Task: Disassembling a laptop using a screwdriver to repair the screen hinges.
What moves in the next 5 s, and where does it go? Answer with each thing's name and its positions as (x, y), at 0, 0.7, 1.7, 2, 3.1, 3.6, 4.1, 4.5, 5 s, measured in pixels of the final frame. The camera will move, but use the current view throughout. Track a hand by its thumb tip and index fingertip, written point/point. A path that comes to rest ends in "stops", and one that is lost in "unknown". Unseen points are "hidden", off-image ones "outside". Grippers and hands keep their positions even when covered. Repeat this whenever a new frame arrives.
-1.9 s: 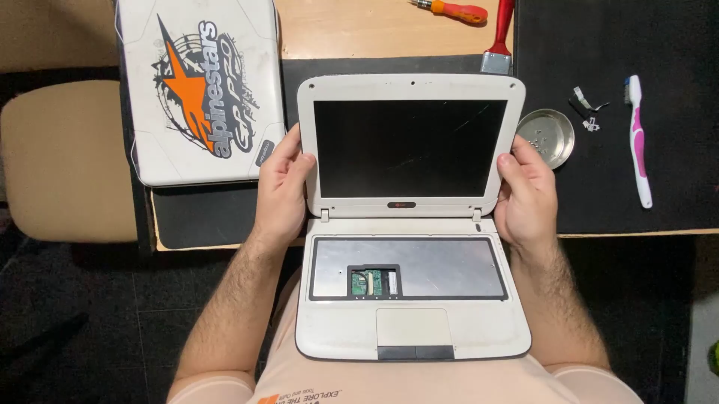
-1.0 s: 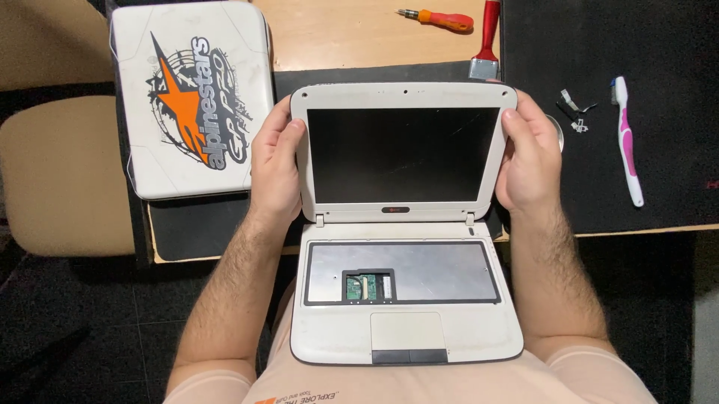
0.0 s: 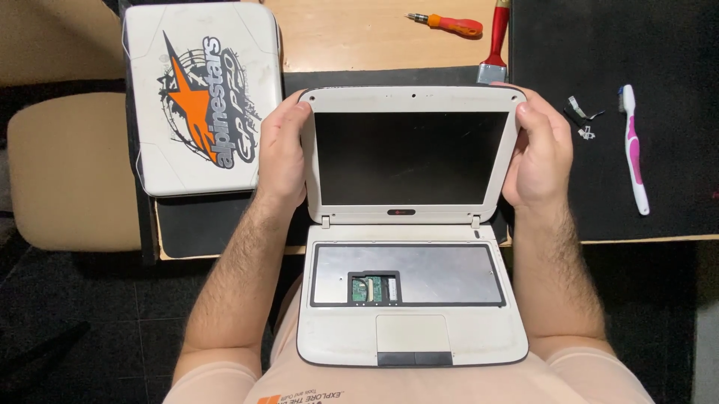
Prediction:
white laptop: (409, 224) (411, 232) (414, 262) (414, 262) (409, 245) (410, 235) (411, 224) (409, 238) (409, 275)
left hand: (306, 99)/(331, 89) (309, 124)/(332, 114) (400, 165)/(399, 157) (405, 159)/(399, 167) (294, 173)/(304, 194) (307, 171)/(322, 141) (315, 182)/(319, 154) (329, 218)/(301, 164) (344, 272)/(307, 189)
right hand: (523, 99)/(499, 87) (529, 125)/(518, 112) (495, 161)/(491, 163) (495, 163)/(492, 162) (560, 155)/(522, 147) (548, 117)/(533, 142) (482, 188)/(516, 137) (484, 207)/(506, 152) (466, 261)/(492, 195)

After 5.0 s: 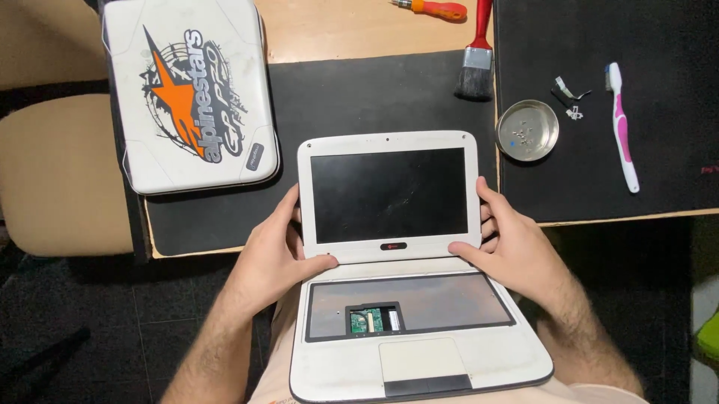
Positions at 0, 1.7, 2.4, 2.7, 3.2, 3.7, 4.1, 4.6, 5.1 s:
white laptop: (402, 265) (392, 259) stops
orange and red screwdriver: hidden hidden (601, 128) (593, 127) (581, 124) (545, 121) (510, 129) (510, 130) (489, 120)
small silver screw: hidden hidden hidden hidden hidden (476, 130) (459, 132) stops
left hand: (337, 264)/(297, 183) (431, 215)/(443, 152) (448, 189)/(450, 152) (442, 187)/(445, 156) (440, 181)/(444, 153) (443, 164)/(442, 148) (440, 159)/(436, 148) (440, 159)/(437, 149) (440, 164)/(444, 145)

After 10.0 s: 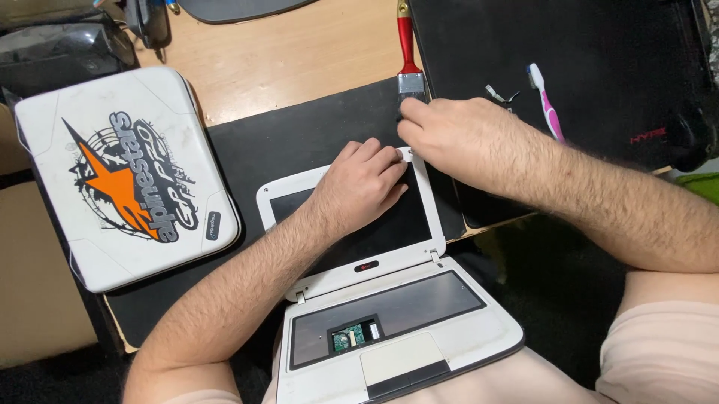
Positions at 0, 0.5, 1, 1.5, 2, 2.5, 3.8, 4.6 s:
white laptop: (372, 282) (372, 282) (373, 282) (378, 281) (387, 281) (387, 279) (375, 277) (378, 278)
orange and red screwdriver: hidden hidden (450, 127) (522, 134) (509, 141) (520, 134) (287, 138) (285, 138)
left hand: (400, 187)/(397, 168) (399, 188)/(397, 168) (385, 207)/(395, 182) (343, 232)/(333, 201) (353, 233)/(339, 199) (298, 217)/(285, 199) (267, 208)/(278, 198) (270, 207)/(276, 194)
right hand: (426, 136)/(419, 132) (428, 134)/(422, 138) (454, 130)/(455, 120) (514, 125)/(515, 130) (501, 131)/(504, 136) (511, 125)/(513, 130) (278, 156)/(283, 140) (276, 157)/(281, 142)

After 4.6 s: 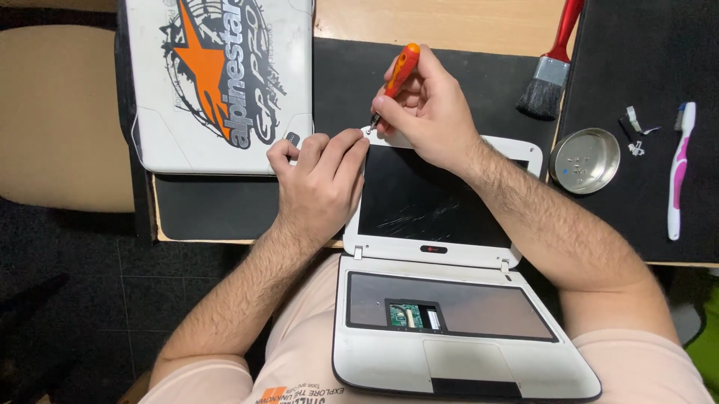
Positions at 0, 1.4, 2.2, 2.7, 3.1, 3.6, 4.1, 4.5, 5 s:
orange and red screwdriver: (397, 81) (397, 104) hidden hidden hidden hidden hidden hidden hidden
left hand: (351, 150)/(363, 139) (351, 156)/(365, 138) (358, 161)/(364, 147) (347, 154)/(355, 152) (350, 150)/(356, 151) (362, 161)/(361, 150) (362, 161)/(361, 149) stops
right hand: (377, 98)/(390, 83) (381, 116)/(384, 100) (367, 125)/(388, 121) (377, 116)/(382, 126) (390, 117)/(390, 130) (380, 124)/(383, 122) (374, 120)/(381, 120) (375, 119)/(381, 112) (376, 120)/(375, 117)

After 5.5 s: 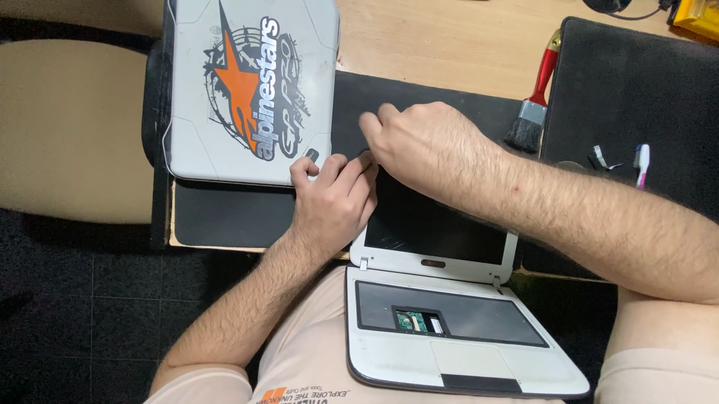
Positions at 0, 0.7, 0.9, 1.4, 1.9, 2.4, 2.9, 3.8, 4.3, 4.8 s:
white laptop: (442, 276) (442, 277) (441, 276) (442, 276) (435, 281) (436, 279) (425, 280) (440, 278) (441, 273) (439, 271)
orange and red screwdriver: hidden hidden hidden hidden (403, 136) (630, 207) (600, 207) (551, 204) (400, 218) (397, 220)
small silver screw: hidden hidden hidden hidden hidden hidden hidden (490, 223) (375, 259) (372, 257)
left hand: (376, 181)/(372, 170) (376, 181)/(372, 171) (376, 181)/(373, 170) (373, 181)/(373, 168) (361, 184)/(375, 166) (361, 187)/(373, 178) (350, 215)/(361, 203) (354, 246)/(365, 208) (356, 251)/(366, 207) (361, 259)/(370, 202)
right hand: (388, 137)/(393, 138) (389, 141)/(397, 143) (389, 147)/(396, 147) (385, 142)/(394, 146) (422, 137)/(420, 128) (634, 191)/(618, 199) (598, 193)/(603, 200) (554, 201)/(547, 197) (388, 234)/(392, 199) (383, 236)/(389, 205)

